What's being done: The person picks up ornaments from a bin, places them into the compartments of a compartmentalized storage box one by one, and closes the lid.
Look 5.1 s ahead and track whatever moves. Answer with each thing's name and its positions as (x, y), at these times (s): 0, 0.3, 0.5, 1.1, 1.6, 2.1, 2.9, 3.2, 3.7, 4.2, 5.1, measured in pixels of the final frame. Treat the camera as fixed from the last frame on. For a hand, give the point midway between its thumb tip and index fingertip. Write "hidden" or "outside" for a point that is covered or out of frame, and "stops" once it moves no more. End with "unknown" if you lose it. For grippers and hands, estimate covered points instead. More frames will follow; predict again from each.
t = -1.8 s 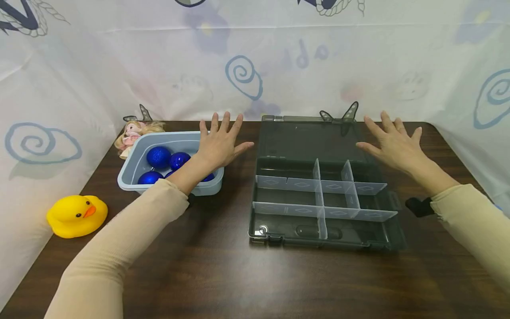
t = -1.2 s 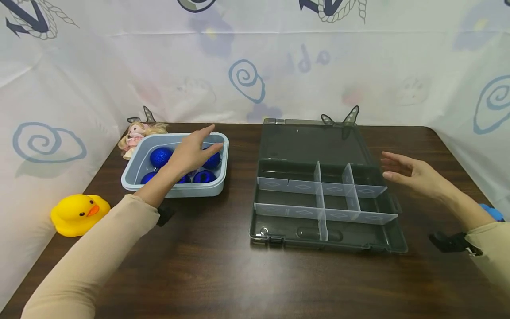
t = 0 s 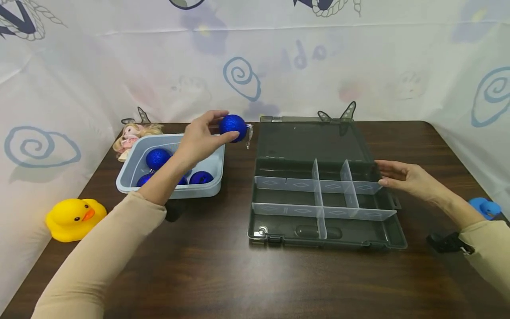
glittery blue ball ornament: (233, 128) (315, 137) (348, 143) (366, 170) (365, 176) stops
shiny blue ball ornament: (201, 179) (201, 179) (201, 179) (201, 179) (201, 179) (202, 178) (205, 147) (251, 140) (318, 156) (334, 168) (333, 174)
left hand: (229, 126) (306, 133) (338, 140) (360, 168) (290, 156) (201, 175) (203, 142) (244, 136) (312, 151) (328, 163) (226, 144)

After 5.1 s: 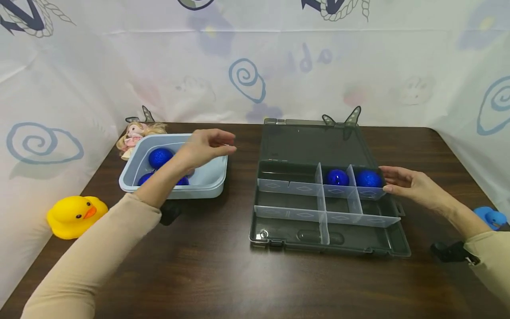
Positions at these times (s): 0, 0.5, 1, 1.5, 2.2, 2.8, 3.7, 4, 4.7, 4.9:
shiny blue ball ornament: (182, 164) (182, 164) (188, 165) (194, 148) (291, 144) (295, 172) stops
shiny blue ball ornament: (182, 182) (182, 182) (182, 182) (182, 182) (182, 182) (182, 182) (182, 182) (176, 181) (184, 171) (194, 153)
left hand: (230, 145) (179, 153) (185, 160) (189, 142) (282, 140) (288, 169) (194, 160) (177, 172) (181, 165) (190, 147)

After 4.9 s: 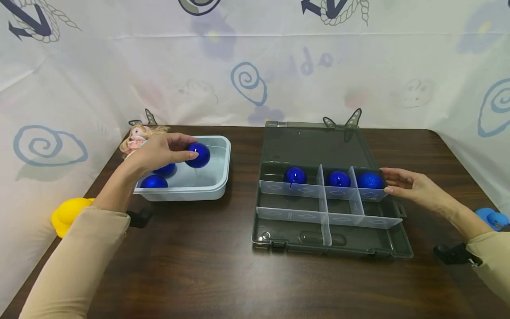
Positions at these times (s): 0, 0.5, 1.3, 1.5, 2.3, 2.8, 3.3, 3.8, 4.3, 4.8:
shiny blue ball ornament: (197, 154) (284, 153) (375, 179) (377, 184) (378, 197) (381, 201) (371, 206) stops
left hand: (193, 149) (276, 147) (365, 170) (368, 176) (374, 191) (373, 197) (345, 180) (237, 151) (162, 150) (160, 150)

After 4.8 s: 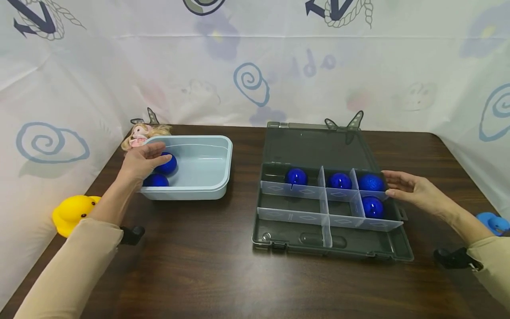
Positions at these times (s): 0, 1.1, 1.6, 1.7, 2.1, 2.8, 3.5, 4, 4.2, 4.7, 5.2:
glittery blue ball ornament: (166, 163) (184, 160) (188, 155) (192, 151) (246, 147) (331, 183) (338, 190) (344, 206) stops
left hand: (162, 149) (176, 156) (181, 151) (184, 147) (237, 145) (325, 180) (332, 189) (324, 188) (307, 180) (196, 160) (163, 162)

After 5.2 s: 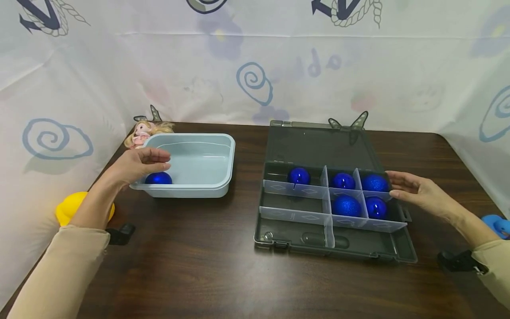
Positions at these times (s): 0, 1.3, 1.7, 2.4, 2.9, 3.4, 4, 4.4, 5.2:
matte blue ball ornament: (159, 179) (166, 179) (168, 179) (189, 162) (276, 181) (294, 202) (288, 205) stops
left hand: (165, 161) (168, 172) (170, 174) (185, 153) (270, 172) (293, 202) (274, 165) (263, 135) (262, 128)
right hand: (382, 183) (382, 184) (382, 184) (383, 183) (384, 186) (384, 186) (383, 183) (383, 161) (378, 146)

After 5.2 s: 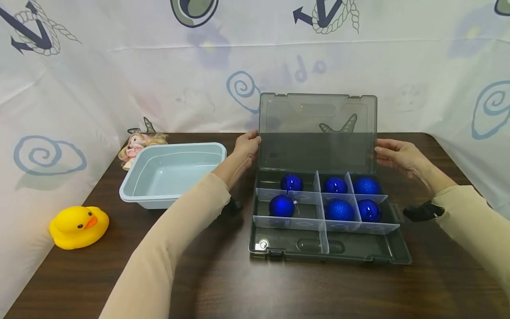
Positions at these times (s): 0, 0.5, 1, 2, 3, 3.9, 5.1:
gray lidded compartment box: (321, 184) (325, 182) (326, 211) (318, 173) stops
left hand: (253, 133) (251, 130) (246, 175) (252, 171) stops
right hand: (365, 146) (383, 145) unknown

